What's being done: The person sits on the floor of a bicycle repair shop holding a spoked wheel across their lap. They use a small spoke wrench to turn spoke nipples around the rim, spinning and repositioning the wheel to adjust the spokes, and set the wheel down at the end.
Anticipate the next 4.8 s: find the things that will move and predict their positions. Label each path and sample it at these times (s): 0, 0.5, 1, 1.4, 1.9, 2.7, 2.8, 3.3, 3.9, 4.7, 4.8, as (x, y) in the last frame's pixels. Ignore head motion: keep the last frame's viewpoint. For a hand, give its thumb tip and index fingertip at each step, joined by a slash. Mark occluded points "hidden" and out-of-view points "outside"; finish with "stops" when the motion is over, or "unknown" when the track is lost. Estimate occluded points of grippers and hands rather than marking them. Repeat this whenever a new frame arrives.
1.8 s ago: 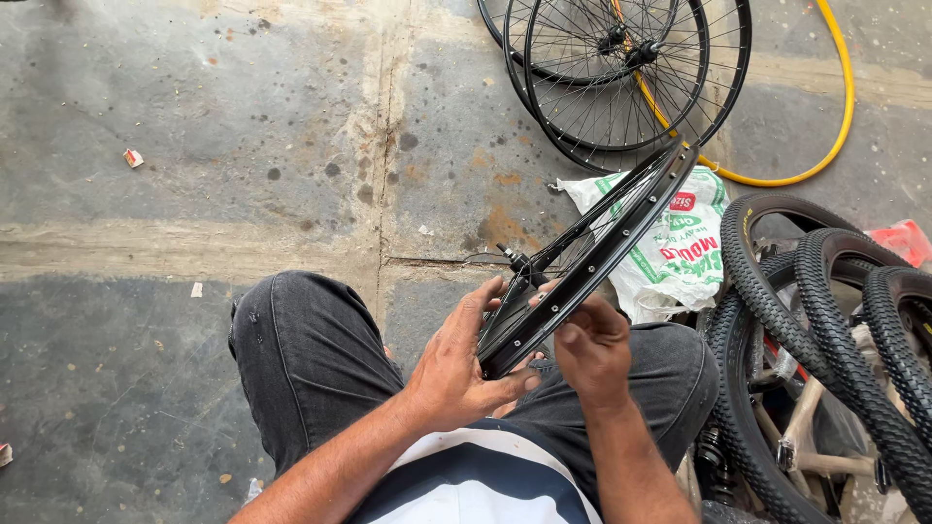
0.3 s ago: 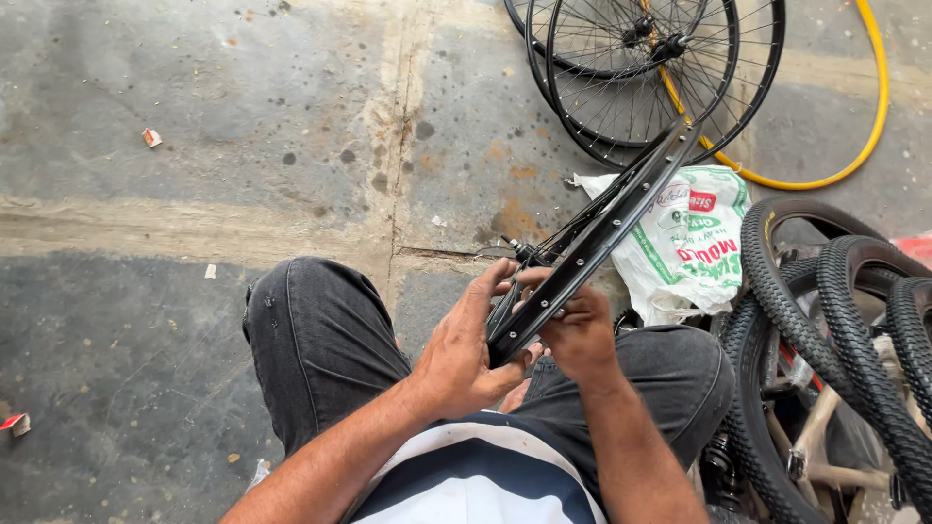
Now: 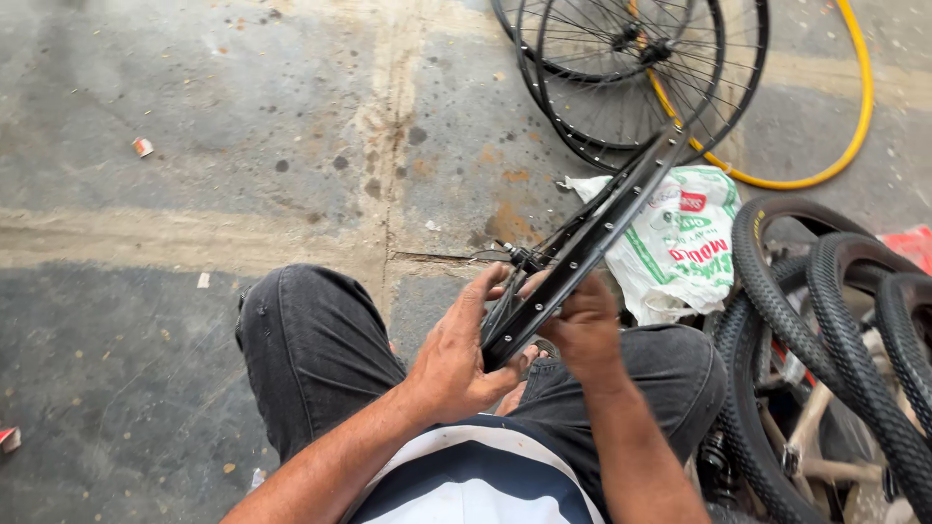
black spoked bicycle wheel: (577, 253) (572, 253) (572, 254) (575, 252) (569, 263) (563, 248) (560, 244) (563, 258) (559, 264) (566, 269) (565, 272)
left hand: (526, 359)/(493, 262) (527, 361)/(490, 263) (520, 361)/(493, 265) (518, 363)/(496, 265) (496, 384)/(496, 308) (504, 358)/(485, 266) (505, 356)/(486, 262) (516, 376)/(491, 291) (468, 374)/(478, 358) (475, 399)/(488, 370) (466, 383)/(474, 365)
right hand: (536, 316)/(543, 295) (529, 325)/(536, 283) (540, 322)/(548, 293) (540, 324)/(548, 295) (561, 324)/(569, 303) (536, 306)/(544, 283) (518, 303)/(528, 275) (520, 320)/(527, 283) (548, 334)/(540, 289) (547, 341)/(538, 296) (564, 330)/(552, 300)

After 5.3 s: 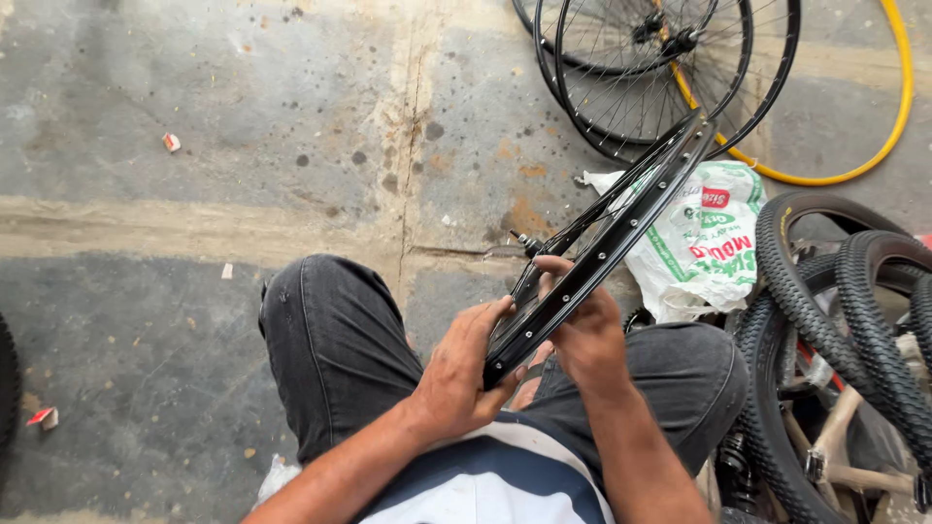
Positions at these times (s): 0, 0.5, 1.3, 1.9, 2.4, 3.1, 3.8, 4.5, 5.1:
black spoked bicycle wheel: (588, 255) (595, 254) (602, 272) (596, 243) (593, 242) (590, 238) (584, 236) (588, 244) (569, 242)
small metal spoke wrench: (546, 284) hidden hidden hidden hidden hidden hidden hidden (631, 237)
left hand: (518, 372)/(502, 298) (523, 374)/(509, 298) (518, 394)/(525, 337) (530, 337)/(539, 250) (536, 346)/(510, 245) (539, 351)/(508, 246) (537, 349)/(506, 245) (537, 354)/(508, 252) (512, 340)/(521, 286)
right hand: (543, 315)/(550, 278) (558, 318)/(567, 280) (607, 300)/(590, 287) (569, 297)/(572, 282) (539, 316)/(551, 278) (530, 300)/(540, 269) (554, 301)/(564, 274) (542, 310)/(534, 277) (640, 257)/(636, 239)

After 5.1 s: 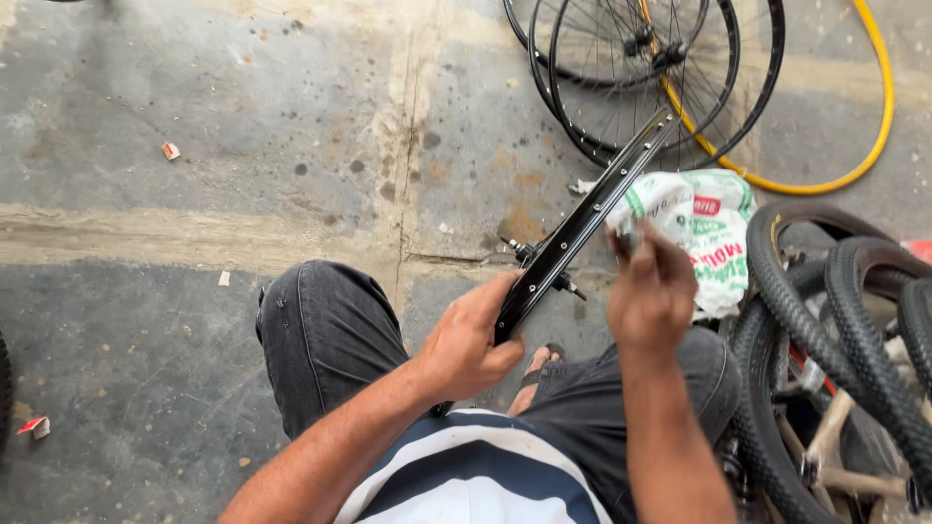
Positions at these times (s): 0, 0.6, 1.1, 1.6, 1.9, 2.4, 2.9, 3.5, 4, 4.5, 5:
black spoked bicycle wheel: (565, 245) (559, 233) (569, 237) (568, 242) (575, 244) (570, 241) (569, 242) (577, 247) (581, 248) (585, 253) (575, 262)
small metal spoke wrench: (626, 239) hidden hidden hidden hidden hidden hidden hidden hidden hidden (572, 297)
left hand: (509, 342)/(518, 288) (510, 335)/(493, 240) (515, 346)/(497, 249) (515, 352)/(500, 252) (518, 353)/(500, 253) (521, 352)/(493, 253) (526, 352)/(494, 254) (522, 355)/(503, 257) (526, 356)/(506, 258) (527, 359)/(507, 261) (484, 382)/(516, 318)
right hand: (636, 259)/(631, 241) (543, 299)/(544, 281) (518, 324)/(527, 277) (555, 297)/(551, 290) (562, 288)/(543, 280) (525, 323)/(532, 280) (551, 314)/(560, 294) (528, 309)/(542, 280) (535, 317)/(550, 285) (541, 311)/(560, 295) (549, 321)/(571, 308)

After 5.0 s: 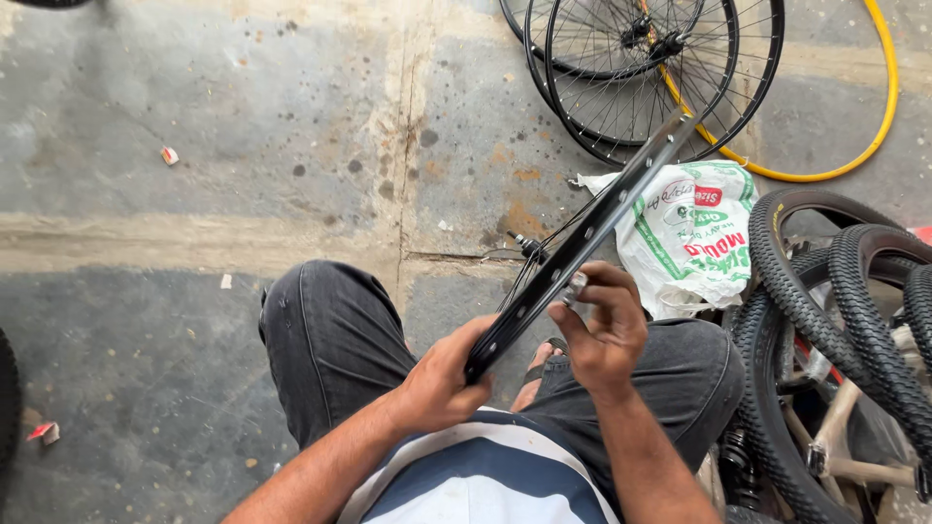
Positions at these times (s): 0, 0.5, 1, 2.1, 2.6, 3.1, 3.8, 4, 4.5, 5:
left hand: (485, 376)/(516, 310) (509, 351)/(500, 242) (514, 350)/(497, 244) (521, 356)/(503, 255) (524, 355)/(501, 255) (524, 366)/(510, 263) (527, 348)/(531, 271) (525, 343)/(520, 252) (534, 362)/(498, 259) (537, 375)/(490, 269)
right hand: (550, 313)/(571, 299) (548, 293)/(535, 275) (535, 326)/(548, 300) (544, 330)/(552, 297) (561, 317)/(564, 293) (550, 331)/(540, 296) (592, 300)/(601, 279) (545, 306)/(543, 292) (519, 323)/(523, 291) (550, 328)/(556, 297)

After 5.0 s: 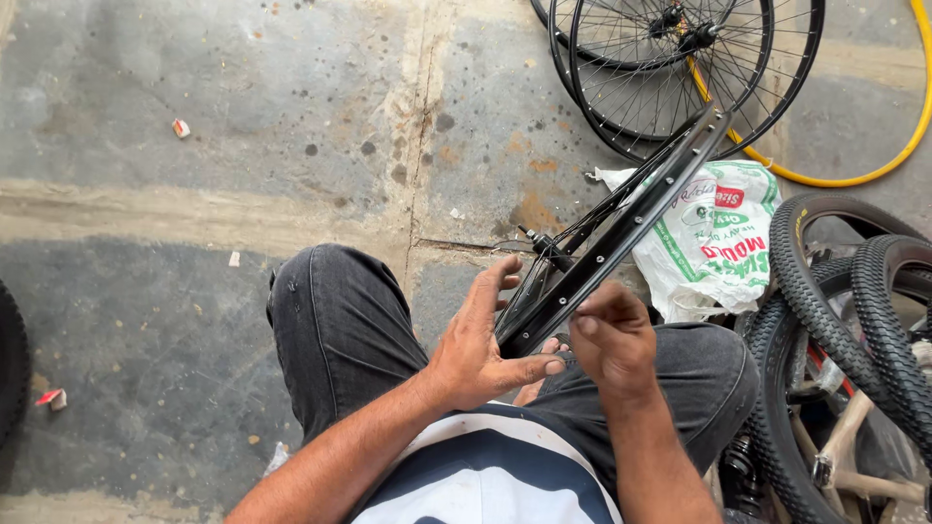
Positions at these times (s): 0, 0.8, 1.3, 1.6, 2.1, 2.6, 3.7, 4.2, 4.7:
black spoked bicycle wheel: (599, 239) (614, 246) (615, 249) (616, 249) (605, 251) (615, 247) (578, 228) (598, 239) (592, 244)
left hand: (557, 370)/(511, 258) (567, 378)/(523, 261) (566, 379)/(522, 261) (565, 380)/(522, 262) (537, 383)/(522, 291) (548, 348)/(560, 264) (527, 345)/(501, 241) (541, 354)/(514, 248) (539, 356)/(518, 253)
right hand: (572, 322)/(580, 290) (568, 330)/(574, 311) (553, 321)/(560, 284) (551, 313)/(555, 290) (557, 331)/(573, 312) (564, 323)/(577, 302) (545, 308)/(557, 291) (536, 315)/(548, 275) (556, 331)/(569, 296)

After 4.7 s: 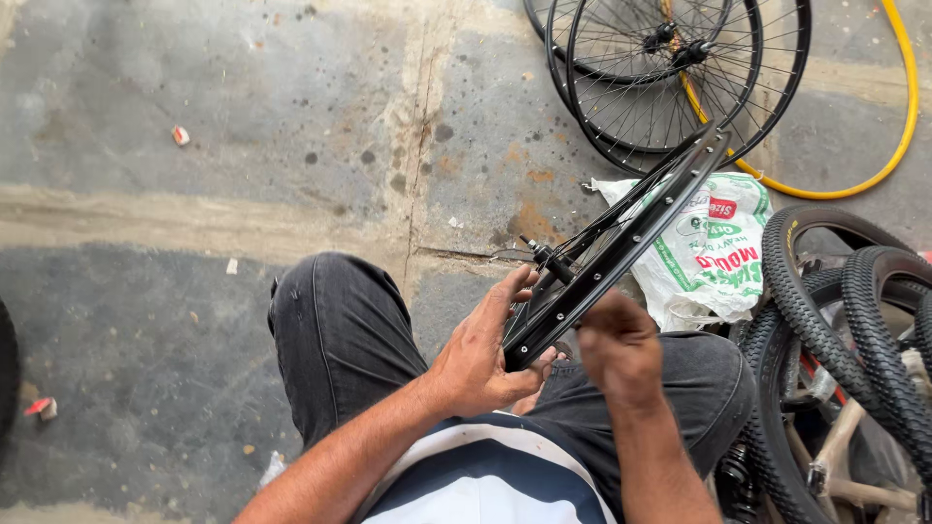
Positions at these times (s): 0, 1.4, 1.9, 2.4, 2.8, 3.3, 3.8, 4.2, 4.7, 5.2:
black spoked bicycle wheel: (600, 255) (601, 252) (590, 239) (579, 233) (581, 234) (582, 234) (589, 245) stops
left hand: (548, 366)/(527, 264) (551, 364)/(544, 277) (520, 352)/(513, 259) (520, 350)/(503, 253) (532, 355)/(504, 253) (531, 355)/(501, 255) (542, 356)/(513, 259) stops
right hand: (564, 340)/(576, 307) (563, 327)/(568, 305) (556, 320)/(568, 288) (548, 328)/(558, 290) (540, 334)/(543, 296) (537, 324)/(538, 291) (549, 325)/(552, 306) (555, 325)/(556, 299) (529, 325)/(537, 287) (529, 328)/(535, 292)

